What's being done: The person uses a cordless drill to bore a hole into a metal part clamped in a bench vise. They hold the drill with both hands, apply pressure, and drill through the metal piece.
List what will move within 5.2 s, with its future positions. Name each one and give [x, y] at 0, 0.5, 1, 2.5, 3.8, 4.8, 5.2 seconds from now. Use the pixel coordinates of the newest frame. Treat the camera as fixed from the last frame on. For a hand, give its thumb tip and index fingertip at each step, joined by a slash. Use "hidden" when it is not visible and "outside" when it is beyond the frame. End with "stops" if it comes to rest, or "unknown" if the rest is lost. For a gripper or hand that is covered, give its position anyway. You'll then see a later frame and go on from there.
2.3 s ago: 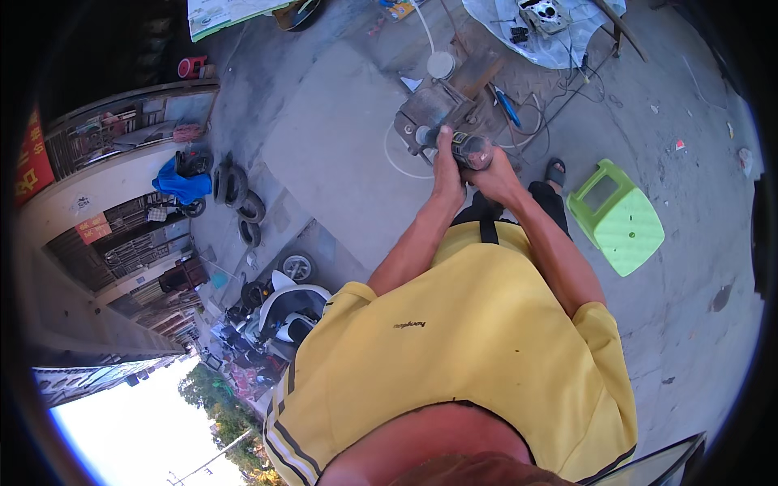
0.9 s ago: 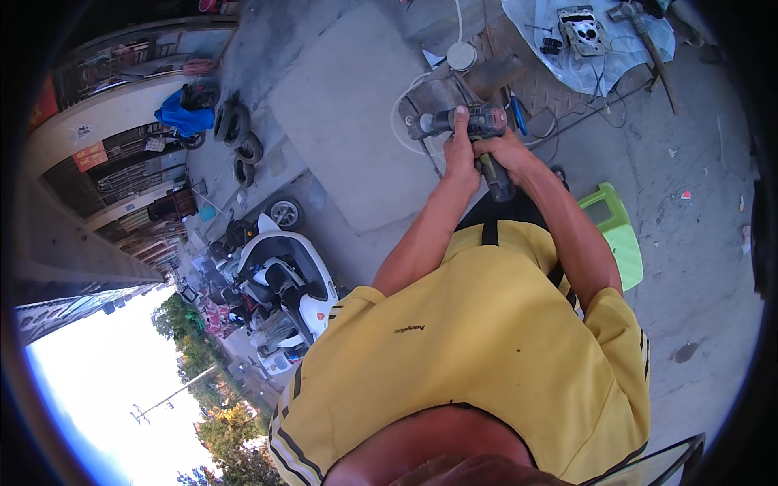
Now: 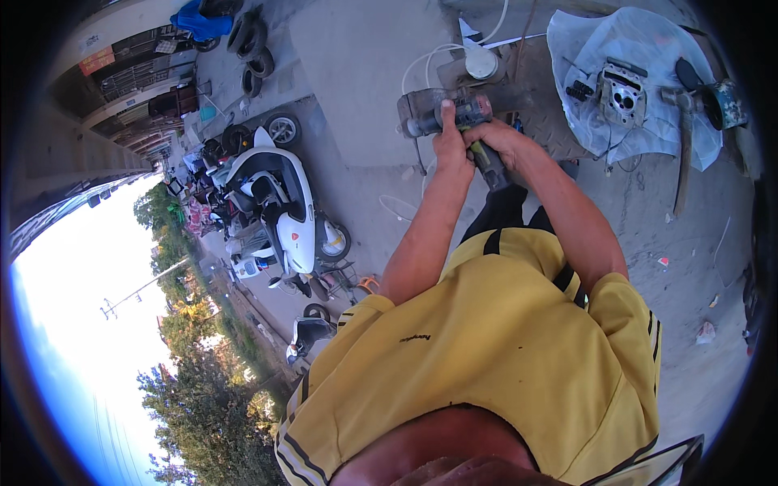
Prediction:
black and green cordless drill: [463, 118] [461, 112] [458, 110] [455, 102] [450, 97] [441, 82] [435, 79]
left hand: [443, 102]/[460, 113] [441, 99]/[457, 106] [435, 97]/[454, 104] [427, 91]/[451, 99] [424, 87]/[450, 94] [414, 80]/[447, 83] [408, 79]/[441, 80]
right hand: [462, 142]/[458, 135] [463, 137]/[460, 132] [460, 134]/[458, 132] [456, 122]/[456, 125] [454, 118]/[454, 122] [455, 100]/[458, 103] [451, 96]/[455, 99]

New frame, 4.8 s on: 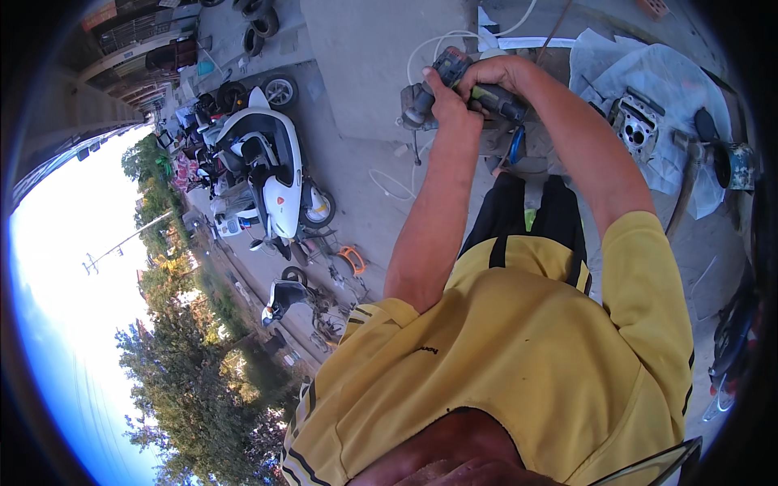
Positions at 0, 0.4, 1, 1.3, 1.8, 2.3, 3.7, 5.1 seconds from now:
black and green cordless drill: [450, 77] [444, 73] [442, 71] [439, 70] [443, 73] [455, 81] [448, 144] [434, 157]
left hand: [421, 71]/[455, 77] [415, 69]/[449, 74] [416, 69]/[448, 73] [414, 68]/[452, 72] [415, 70]/[454, 76] [426, 71]/[454, 82] [445, 151]/[448, 145] [429, 160]/[436, 158]
right hand: [461, 99]/[464, 102] [457, 94]/[461, 98] [456, 91]/[458, 96] [456, 88]/[459, 93] [460, 91]/[462, 96] [462, 105]/[464, 110] [473, 171]/[471, 156] [459, 185]/[457, 170]

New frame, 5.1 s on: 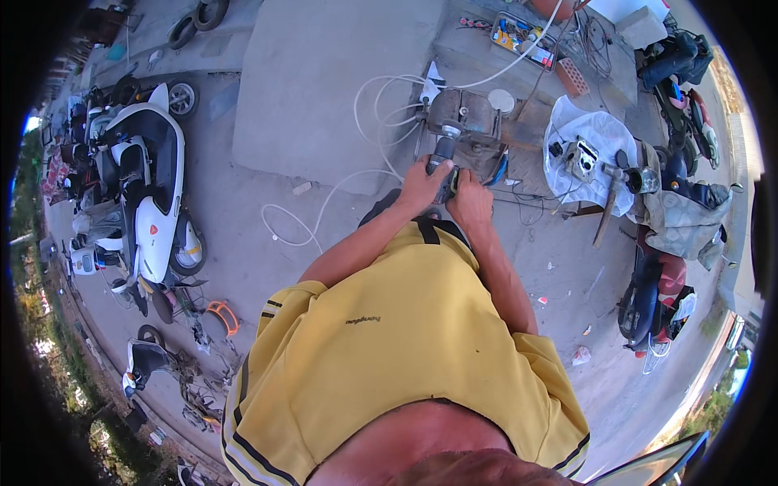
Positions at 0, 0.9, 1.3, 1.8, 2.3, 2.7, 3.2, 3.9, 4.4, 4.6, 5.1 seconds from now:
black and green cordless drill: [442, 164] [440, 154] [422, 163] [431, 142] [429, 157] [431, 148] [433, 152] [430, 139] stops
left hand: [451, 162]/[441, 167] [444, 154]/[438, 153] [434, 156]/[428, 148] [438, 144]/[423, 148] [433, 159]/[419, 159] [436, 148]/[425, 150] [435, 147]/[428, 149] [434, 132]/[429, 130] [437, 136]/[430, 138] [432, 136]/[427, 138] [438, 138]/[432, 141]
right hand: [459, 195]/[462, 180] [439, 190]/[450, 178] [421, 195]/[432, 185] [431, 175]/[442, 163] [419, 193]/[434, 184] [419, 178]/[433, 173] [414, 179]/[429, 176] [413, 160]/[426, 160] [406, 156]/[420, 162] [402, 154]/[418, 160] [402, 164]/[418, 167]

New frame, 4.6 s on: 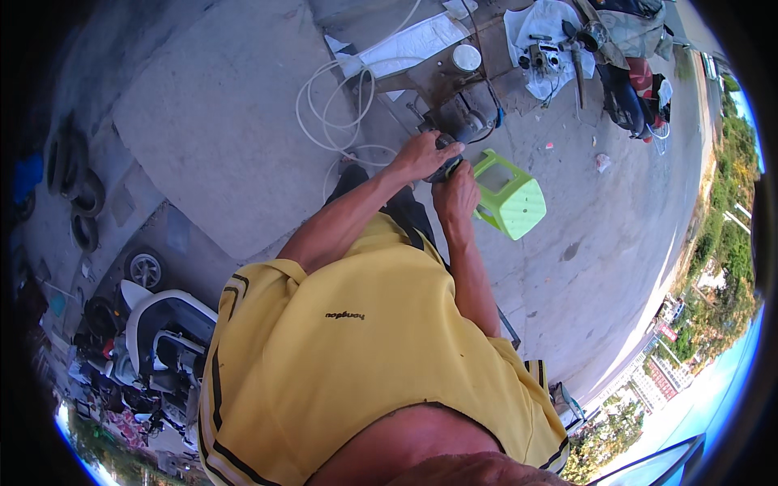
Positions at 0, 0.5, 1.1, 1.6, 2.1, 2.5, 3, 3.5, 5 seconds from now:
black and green cordless drill: [446, 149] [450, 150] [448, 149] [448, 149] [445, 146] [446, 152] [456, 152] [522, 169] [522, 143]
left hand: [460, 148]/[441, 140] [466, 146]/[447, 141] [461, 148]/[440, 138] [463, 150]/[437, 137] [460, 145]/[438, 140] [461, 155]/[438, 146] [471, 155]/[453, 144] [537, 195]/[520, 171] [549, 184]/[508, 150]
right hand: [440, 173]/[457, 170] [443, 179]/[458, 173] [439, 178]/[456, 171] [439, 176]/[455, 170] [440, 176]/[451, 169] [442, 179]/[454, 172] [454, 184]/[465, 174] [510, 191]/[508, 184] [509, 164]/[507, 149]

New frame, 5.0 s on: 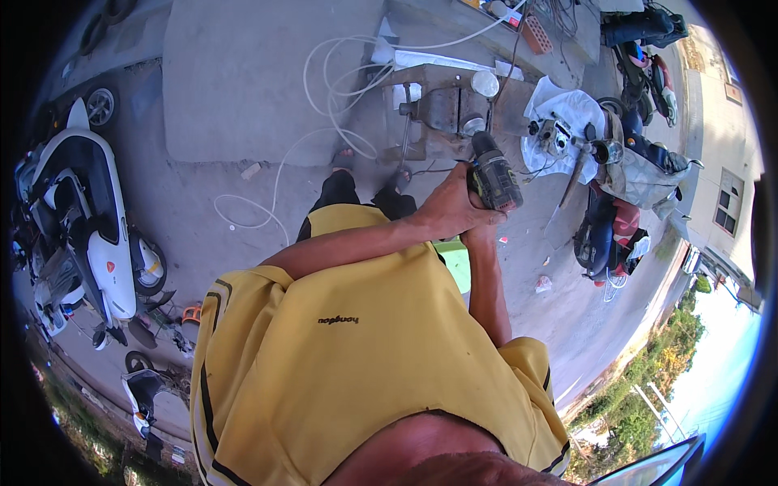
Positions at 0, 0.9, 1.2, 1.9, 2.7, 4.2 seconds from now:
black and green cordless drill: [492, 174] [504, 176] [507, 183] [499, 178] [501, 176] [513, 170]
left hand: [500, 221]/[474, 172] [511, 223]/[486, 174] [507, 231]/[486, 176] [509, 225]/[483, 177] [513, 216]/[489, 178] [531, 206]/[504, 173]
right hand: [466, 191]/[471, 179] [474, 197]/[483, 182] [472, 197]/[480, 183] [469, 196]/[477, 181] [477, 196]/[484, 181] [493, 196]/[498, 184]

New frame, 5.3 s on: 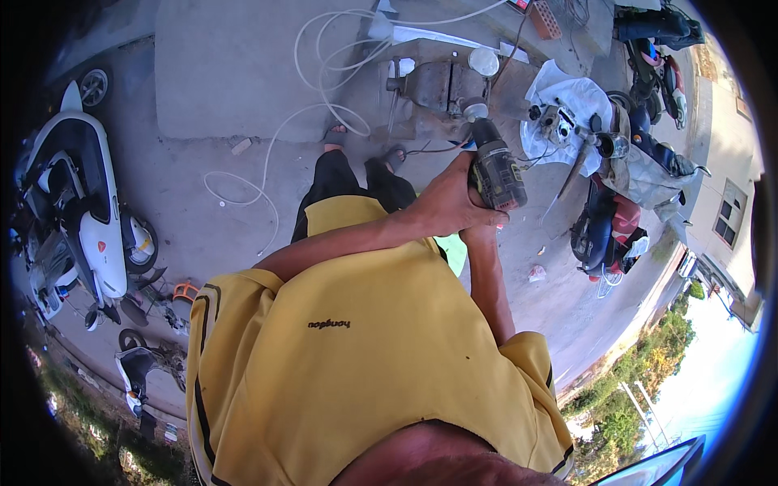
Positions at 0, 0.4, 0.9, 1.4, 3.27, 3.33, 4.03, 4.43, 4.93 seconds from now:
black and green cordless drill: [495, 169] [485, 176] [488, 160] [479, 159] [509, 166] [510, 160] [525, 145] [526, 142] [530, 124]
left hand: [500, 221]/[482, 157] [494, 225]/[477, 169] [497, 209]/[475, 147] [487, 208]/[469, 152] [520, 221]/[498, 161] [525, 216]/[501, 156] [550, 189]/[514, 142] [560, 173]/[520, 142] [570, 150]/[524, 124]

